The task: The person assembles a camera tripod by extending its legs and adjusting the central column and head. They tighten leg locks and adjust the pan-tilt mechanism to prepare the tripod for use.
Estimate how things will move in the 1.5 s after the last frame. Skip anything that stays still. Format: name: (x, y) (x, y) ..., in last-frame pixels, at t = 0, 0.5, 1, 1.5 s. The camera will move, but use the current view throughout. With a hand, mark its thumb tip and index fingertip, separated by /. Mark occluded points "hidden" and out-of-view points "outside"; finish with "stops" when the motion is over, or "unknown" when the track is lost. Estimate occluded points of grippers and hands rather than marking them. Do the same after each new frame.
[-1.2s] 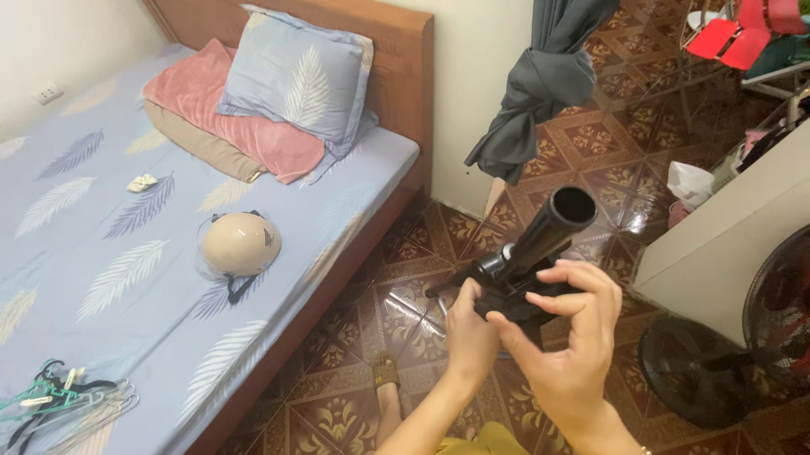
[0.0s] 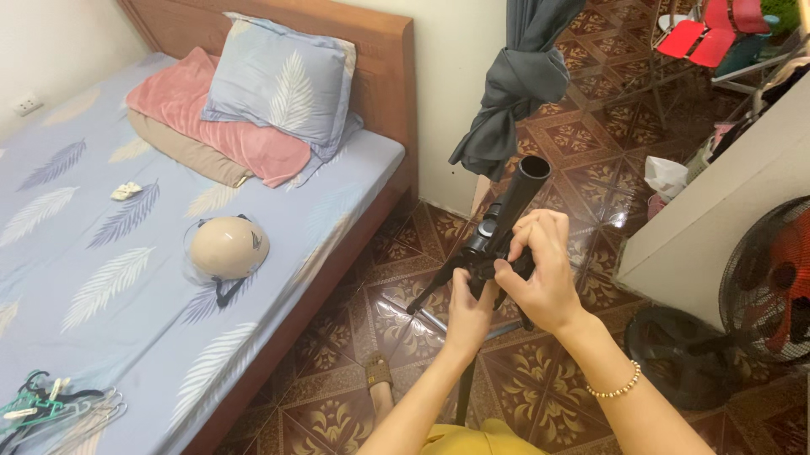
black camera tripod: (487, 259) (501, 244) (530, 253) (535, 253)
left hand: (496, 278)/(482, 280) (514, 265)/(498, 263) (533, 294)/(508, 283) (537, 306)/(513, 296)
right hand: (500, 265)/(517, 255) (512, 241)/(530, 227) (559, 249)/(594, 202) (536, 277)/(590, 193)

